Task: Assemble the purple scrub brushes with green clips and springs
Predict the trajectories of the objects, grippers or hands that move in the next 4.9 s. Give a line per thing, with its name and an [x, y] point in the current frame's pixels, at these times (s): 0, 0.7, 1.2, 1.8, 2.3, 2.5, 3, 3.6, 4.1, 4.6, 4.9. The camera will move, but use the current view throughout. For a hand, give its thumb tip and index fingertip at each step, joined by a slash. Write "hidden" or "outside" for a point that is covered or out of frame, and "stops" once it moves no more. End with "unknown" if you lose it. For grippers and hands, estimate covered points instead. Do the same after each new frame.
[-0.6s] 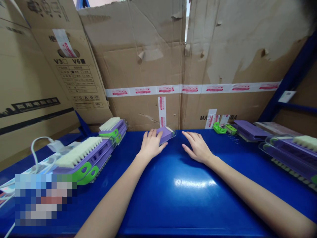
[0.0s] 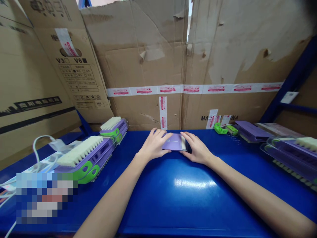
purple scrub brush: [171, 142] [164, 143] [155, 141] stops
clear plastic cap: [185, 142] [182, 144] [183, 142] [187, 138] [186, 137] [186, 137] [182, 139] [181, 139] [177, 140] [178, 140] [183, 139]
small dark screwdriver: hidden hidden hidden hidden [195, 140] [196, 140] [193, 140] [196, 138] [193, 136] [187, 141] [195, 141]
white roller in green holder: [183, 142] [175, 140] [171, 138] stops
left hand: [169, 151]/[173, 135] [174, 148]/[174, 135] [165, 145]/[165, 131] [171, 149]/[166, 131] [168, 144]/[164, 133] [168, 144]/[165, 133] stops
right hand: [181, 151]/[180, 132] [180, 151]/[178, 135] [180, 148]/[180, 134] [187, 142]/[190, 132] [197, 143]/[196, 138] [199, 144]/[196, 139] [192, 142]/[188, 138] [197, 136]/[194, 139] [195, 133]/[193, 137] [186, 141]/[185, 141] [190, 140]/[186, 141]

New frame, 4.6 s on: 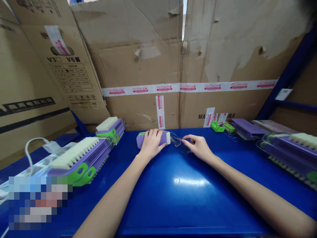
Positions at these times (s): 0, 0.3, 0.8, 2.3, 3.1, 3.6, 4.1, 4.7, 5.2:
clear plastic cap: [176, 139] [180, 138] [185, 136] [184, 132] [191, 131] [195, 130] stops
small dark screwdriver: [184, 139] [192, 140] [198, 136] hidden hidden hidden [188, 136] [187, 139] [185, 138]
left hand: [166, 143]/[163, 132] [166, 143]/[164, 132] [166, 143]/[165, 133] [166, 143]/[164, 132] [166, 143]/[164, 132] [166, 143]/[165, 132] [166, 143]/[165, 134] [170, 137]/[170, 132] [173, 137]/[172, 132]
right hand: [183, 140]/[182, 140] [188, 139]/[184, 140] [195, 136]/[191, 137] [183, 141]/[183, 140] [190, 140]/[188, 137] [192, 138]/[190, 132] [190, 138]/[184, 134] [188, 139]/[183, 137] [187, 140]/[181, 139]

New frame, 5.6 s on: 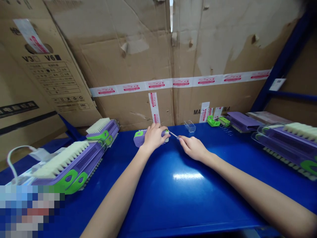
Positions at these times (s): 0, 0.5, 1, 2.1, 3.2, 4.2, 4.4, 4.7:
small dark screwdriver: [177, 137] [184, 133] [182, 140] [179, 145] stops
white roller in green holder: [167, 135] [168, 131] [176, 131] [187, 121] [199, 120] [230, 127] stops
left hand: [169, 135]/[167, 130] [171, 133]/[167, 130] [180, 134]/[177, 129] [165, 141]/[162, 131] stops
right hand: [180, 139]/[177, 138] [187, 135]/[186, 129] [180, 143]/[180, 134] [189, 122]/[191, 119] [206, 123]/[206, 121] [230, 127]/[237, 127] [229, 127]/[236, 127] [227, 127]/[235, 129]

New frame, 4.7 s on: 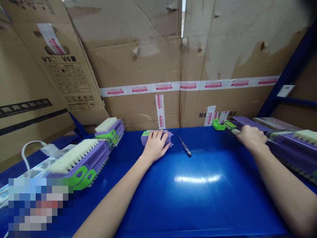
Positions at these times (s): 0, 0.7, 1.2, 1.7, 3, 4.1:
purple scrub brush: [157, 138] [157, 138] [157, 138] [168, 135] [174, 142] [174, 142]
green end clip: [145, 134] [145, 134] hidden hidden [164, 150] hidden
left hand: [169, 143]/[168, 132] [169, 143]/[166, 131] [163, 141]/[156, 129] [163, 141]/[167, 134] [165, 152]/[164, 134] [166, 152]/[165, 137]
right hand: [233, 131]/[242, 133] [214, 125]/[216, 126] [180, 152]/[181, 151] [184, 143]/[184, 128] [181, 150]/[179, 130] [182, 148]/[179, 131]

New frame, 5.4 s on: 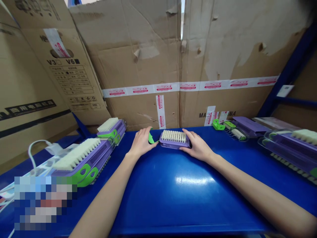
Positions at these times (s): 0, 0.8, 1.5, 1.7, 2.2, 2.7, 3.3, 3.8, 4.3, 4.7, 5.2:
green end clip: [151, 139] [153, 142] [141, 139] stops
metal coil spring: hidden hidden [144, 126] [145, 124] [169, 135] [176, 135] [174, 135] [167, 131] stops
small lime-green spring plate: hidden hidden [155, 125] [154, 124] [182, 138] [190, 135] [189, 135] [226, 122] hidden hidden hidden
left hand: [157, 141]/[153, 127] [157, 145]/[156, 139] [141, 127]/[140, 128] [139, 125]/[139, 127] [158, 127]/[159, 134] [168, 139]/[166, 134] [163, 130]/[164, 140] [158, 127]/[159, 137] stops
right hand: [181, 147]/[181, 128] [180, 147]/[181, 129] [181, 146]/[183, 128] [181, 146]/[183, 129] [184, 137]/[185, 124] [188, 130]/[187, 127] [189, 133]/[186, 126] [222, 123]/[226, 119] [234, 129]/[237, 128] [232, 129]/[236, 133] [233, 130]/[237, 134]

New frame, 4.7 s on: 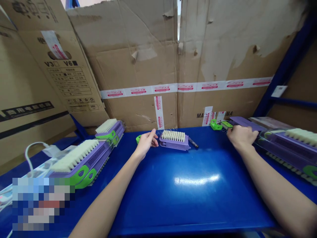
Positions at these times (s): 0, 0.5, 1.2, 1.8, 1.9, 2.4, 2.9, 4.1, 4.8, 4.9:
green end clip: [139, 139] [139, 139] [139, 139] [139, 139] [139, 139] [139, 139] [139, 139] hidden [149, 136] [150, 133]
metal coil spring: [166, 131] [166, 132] [168, 135] [170, 138] [170, 138] [170, 138] [170, 138] hidden hidden hidden
left hand: [157, 128]/[157, 138] [157, 128]/[157, 137] [162, 133]/[162, 139] [165, 135]/[163, 140] [165, 136]/[163, 141] [166, 137]/[164, 142] [167, 138]/[164, 143] [150, 138]/[151, 136] [151, 138]/[148, 142] [154, 136]/[152, 139]
right hand: [229, 129]/[233, 133] [230, 130]/[234, 134] [191, 135]/[189, 126] [200, 127]/[199, 121] [213, 123]/[213, 119] [227, 126]/[229, 124] [227, 128]/[230, 126] [225, 129]/[228, 129] [211, 127]/[212, 125] [207, 128]/[207, 125]

